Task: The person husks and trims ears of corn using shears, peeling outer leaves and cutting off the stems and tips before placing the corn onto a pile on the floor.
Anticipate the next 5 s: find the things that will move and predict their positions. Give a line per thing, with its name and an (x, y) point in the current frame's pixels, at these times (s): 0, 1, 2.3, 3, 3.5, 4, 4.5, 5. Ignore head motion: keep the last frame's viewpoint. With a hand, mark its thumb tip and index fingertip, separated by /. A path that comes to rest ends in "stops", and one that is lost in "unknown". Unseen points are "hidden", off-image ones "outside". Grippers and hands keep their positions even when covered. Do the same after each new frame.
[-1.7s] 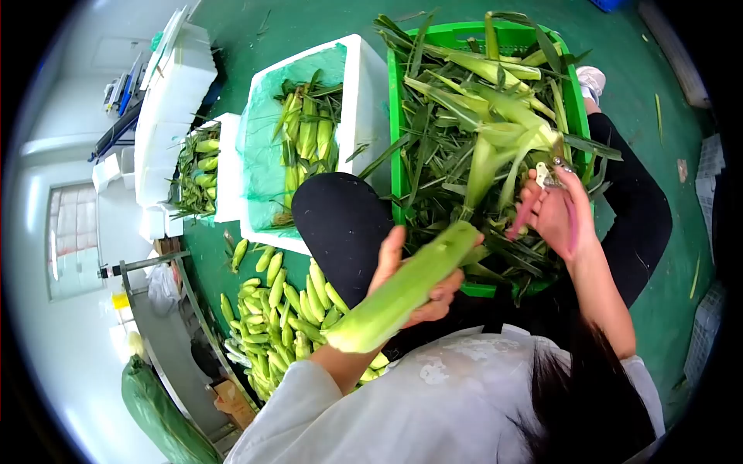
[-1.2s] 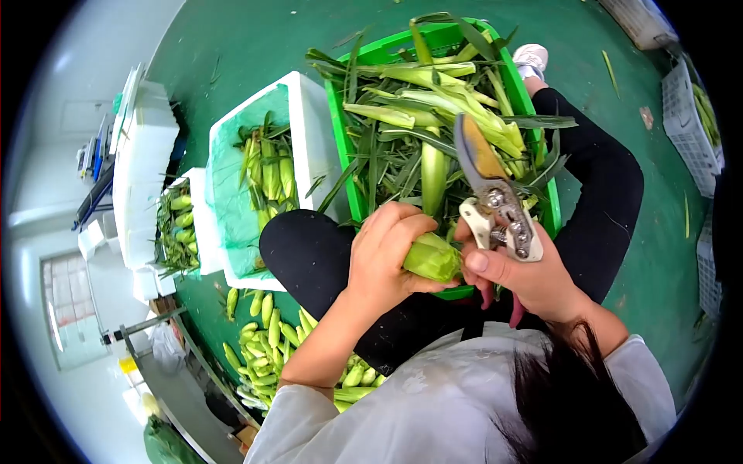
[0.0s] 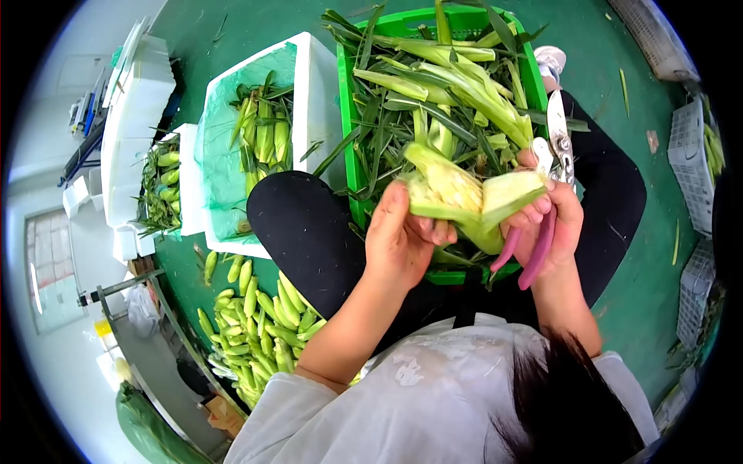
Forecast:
pink-handled pruning shears: (553, 165) (567, 154) (620, 180) (565, 215) (570, 194) (475, 289) (465, 219) (492, 225)
ear of corn: (447, 191) (477, 178) (557, 184) (509, 200) (481, 233) (419, 200) (262, 344) hidden
left hand: (389, 186)/(422, 190) (400, 183)/(437, 197) (392, 134)/(440, 125) (491, 177)/(491, 175) (468, 202)/(506, 199) (410, 183)/(408, 154) (247, 333)/(254, 330) (232, 218)/(228, 210)
right hand: (546, 180)/(529, 158) (559, 152)/(534, 137) (593, 190)/(590, 161) (529, 219)/(541, 188) (548, 220)/(533, 197) (463, 309)/(448, 269) (454, 234)/(446, 210) (473, 249)/(468, 243)

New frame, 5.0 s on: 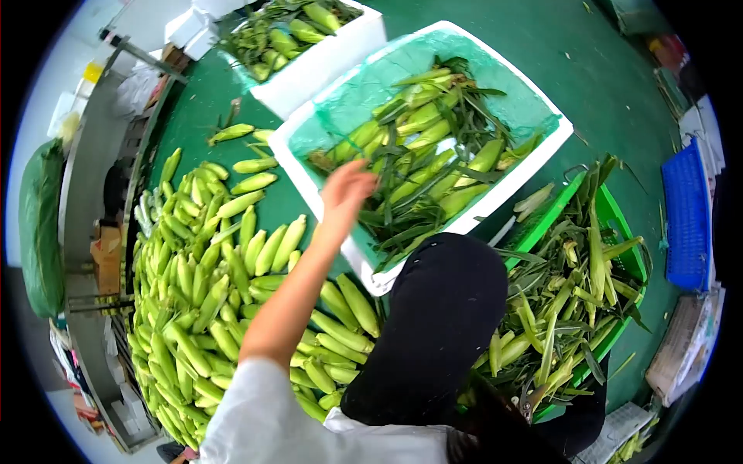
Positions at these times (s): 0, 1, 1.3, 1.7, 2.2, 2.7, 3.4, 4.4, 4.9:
pink-handled pruning shears: (526, 406) (539, 413) (545, 453) (558, 449) (553, 442) (566, 425) (534, 440) (553, 428) (499, 399)
ear of corn: hidden (570, 138) (612, 395) (558, 431) (531, 408) (575, 392) (536, 356) (272, 312) hidden
left hand: (365, 182)/(366, 165) (565, 184)/(554, 125) (603, 426)/(605, 390) (527, 452)/(563, 422) (515, 437)/(539, 391) (590, 393)/(586, 367) (554, 328)/(552, 329) (254, 291)/(286, 289) (219, 170)/(220, 159)
right hand: (505, 410)/(496, 396) (520, 431)/(519, 402) outside/(546, 434) (537, 463)/(571, 431) (540, 458)/(533, 446) (551, 438)/(549, 423) (514, 456)/(517, 443) (543, 431)/(546, 410) (488, 407)/(484, 394)

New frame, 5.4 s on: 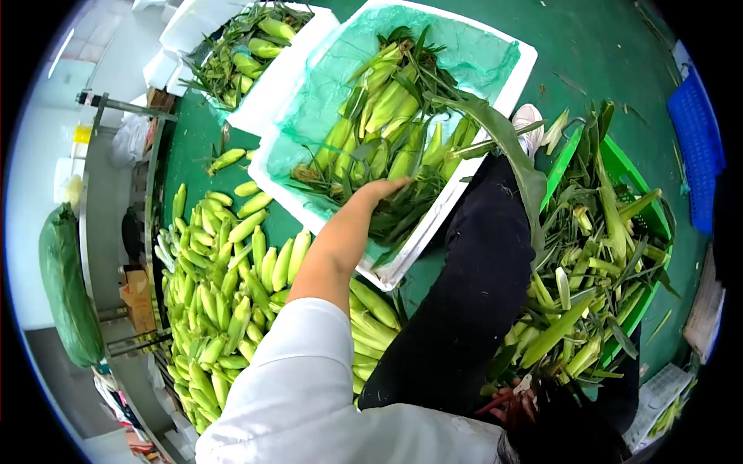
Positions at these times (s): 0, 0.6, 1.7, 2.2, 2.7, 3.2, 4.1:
pink-handled pruning shears: (519, 387) (582, 405) (630, 379) (591, 416) (603, 417) (575, 410) (585, 435)
ear of corn: hidden (618, 302) (606, 387) (599, 373) (561, 375) (547, 388) (557, 420)
left hand: (412, 178)/(392, 187) (546, 375)/(574, 289) (566, 423)/(599, 370) (568, 413)/(572, 394) (565, 365)/(583, 354) (540, 413)/(547, 375) (552, 449)/(555, 404)
right hand: (505, 395)/(503, 381) (555, 424)/(588, 375) (619, 391)/(637, 373) (568, 426)/(591, 399) (585, 422)/(605, 404) (558, 425)/(588, 379) (568, 458)/(567, 437)

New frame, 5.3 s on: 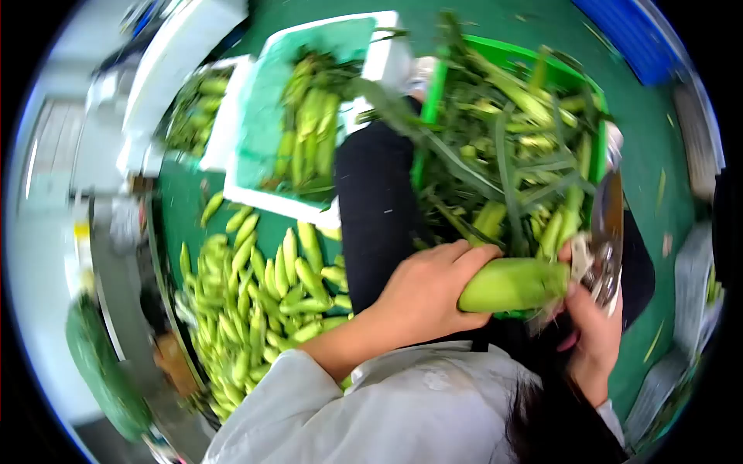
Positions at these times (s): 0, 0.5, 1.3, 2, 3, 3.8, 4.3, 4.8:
pink-handled pruning shears: (598, 264) (479, 271) (510, 272) (515, 275) (571, 229) (626, 214) (565, 261) (569, 250)
ear of corn: (513, 285) (220, 372) hidden hidden hidden hidden hidden hidden
ear of corn: hidden hidden hidden (317, 137) (527, 210) (546, 200) (544, 187) (519, 216)
white foam box with green liner: (311, 116) (311, 116) (281, 160) (336, 130) stops
left hand: (487, 310)/(500, 253) (203, 375)/(216, 370) (330, 255)/(318, 254) (327, 159)/(321, 160) (492, 260)/(508, 196) (512, 227)/(526, 171) (524, 242)/(515, 200) (516, 254)/(510, 199)
right hand: (566, 286)/(564, 254) (478, 281)/(467, 260) (521, 271)/(504, 263) (513, 285)/(496, 271) (563, 257)/(572, 202) (609, 226)/(616, 197) (540, 269)/(549, 238) (552, 278)/(565, 218)

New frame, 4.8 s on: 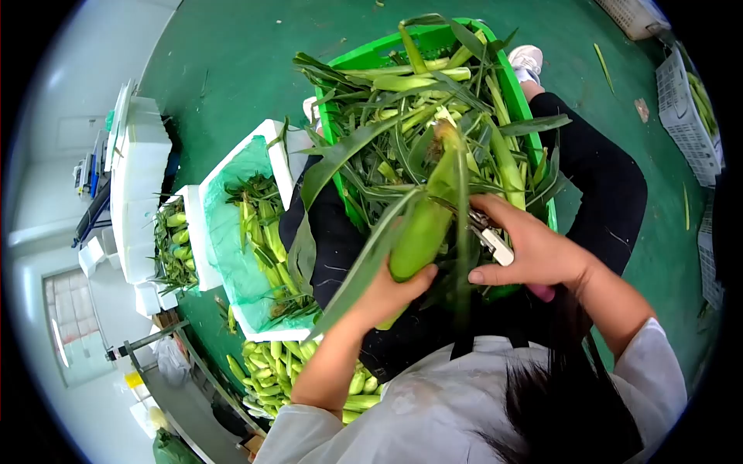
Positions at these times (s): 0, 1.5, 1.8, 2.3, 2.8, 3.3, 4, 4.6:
pink-handled pruning shears: (488, 235) (574, 221) (516, 301) (518, 287) (502, 218) (453, 271) (509, 272) (469, 281)
ear of corn: (421, 230) (395, 310) (407, 296) (383, 233) (395, 281) (399, 310) (428, 280) (309, 439)
left hand: (434, 269)/(406, 217) (361, 327)/(415, 285) (371, 322)/(414, 284) (387, 240)/(390, 212) (371, 286)/(427, 263) (420, 309)/(383, 269) (450, 335)/(474, 267) (299, 443)/(309, 440)
right hand: (475, 278)/(471, 202) (564, 241)/(541, 231) (522, 355)/(483, 305) (524, 338)/(477, 298) (499, 249)/(472, 238) (416, 321)/(420, 292) (476, 309)/(467, 269) (466, 291)/(459, 277)

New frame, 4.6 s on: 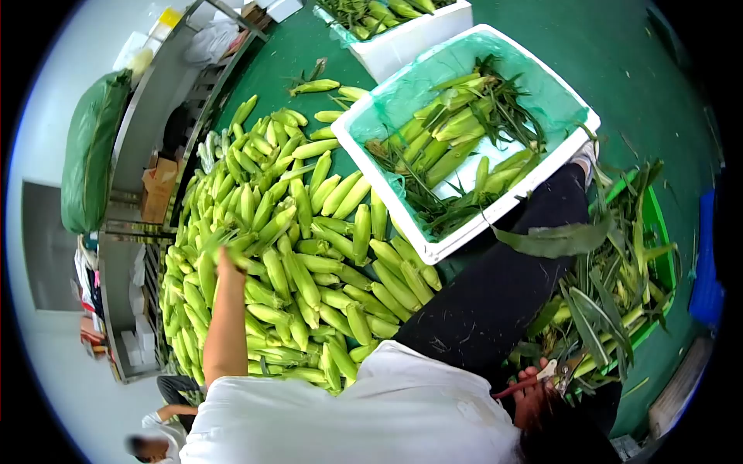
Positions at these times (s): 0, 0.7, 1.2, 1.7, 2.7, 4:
pink-handled pruning shears: (551, 374) (555, 368) (606, 368) (606, 378) (613, 441) (632, 396)
ear of corn: (502, 180) (498, 182) (637, 244) (619, 363) (656, 377) (676, 322)
left hand: (221, 243)/(230, 249) (485, 205)/(473, 190) (593, 235)/(593, 233) (587, 338)/(571, 346) (617, 377)/(643, 349) (656, 297)/(656, 243)
right hand: (549, 378)/(544, 361) (548, 378)/(539, 358) (583, 379)/(603, 350) (593, 387)/(611, 370) (613, 431)/(619, 423) (625, 389)/(647, 385)

